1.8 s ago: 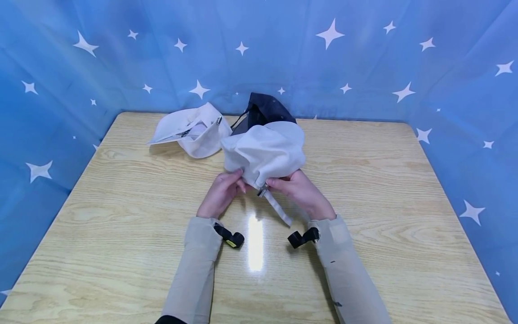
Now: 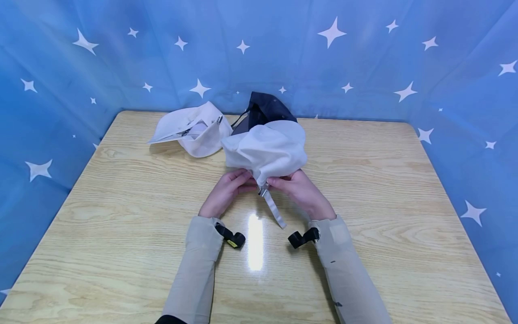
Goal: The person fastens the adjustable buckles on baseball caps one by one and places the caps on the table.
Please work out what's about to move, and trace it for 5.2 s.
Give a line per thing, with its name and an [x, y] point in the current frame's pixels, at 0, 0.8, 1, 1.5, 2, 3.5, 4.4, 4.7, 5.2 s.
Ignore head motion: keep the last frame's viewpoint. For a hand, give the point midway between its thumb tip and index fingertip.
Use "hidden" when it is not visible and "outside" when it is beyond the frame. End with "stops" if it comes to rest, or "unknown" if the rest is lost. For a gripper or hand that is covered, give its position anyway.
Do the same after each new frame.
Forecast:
white baseball cap: [265, 151] [264, 150] [263, 150] [263, 148] [261, 149] [259, 150] [258, 148] [261, 142] [266, 138]
left hand: [260, 174] [259, 172] [259, 172] [249, 169] [240, 162] [260, 180] [256, 175] [251, 175] [246, 173]
right hand: [273, 174] [270, 177] [270, 176] [276, 173] [280, 188] [276, 181] [280, 170] [290, 160] [297, 155]

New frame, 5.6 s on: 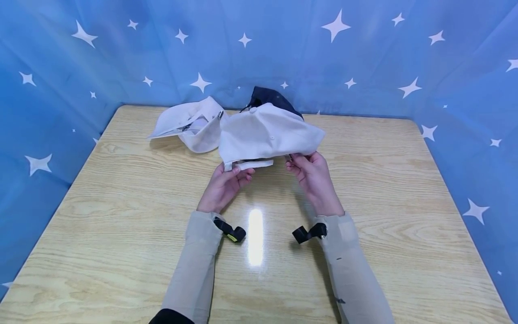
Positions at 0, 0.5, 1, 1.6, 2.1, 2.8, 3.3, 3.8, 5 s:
white baseball cap: [267, 133] [266, 134] [268, 137] [268, 136] [268, 136] [269, 126] [267, 124] stops
left hand: [246, 167] [252, 168] [263, 176] [261, 171] [261, 166] [261, 168] [264, 164] [282, 163] [277, 154]

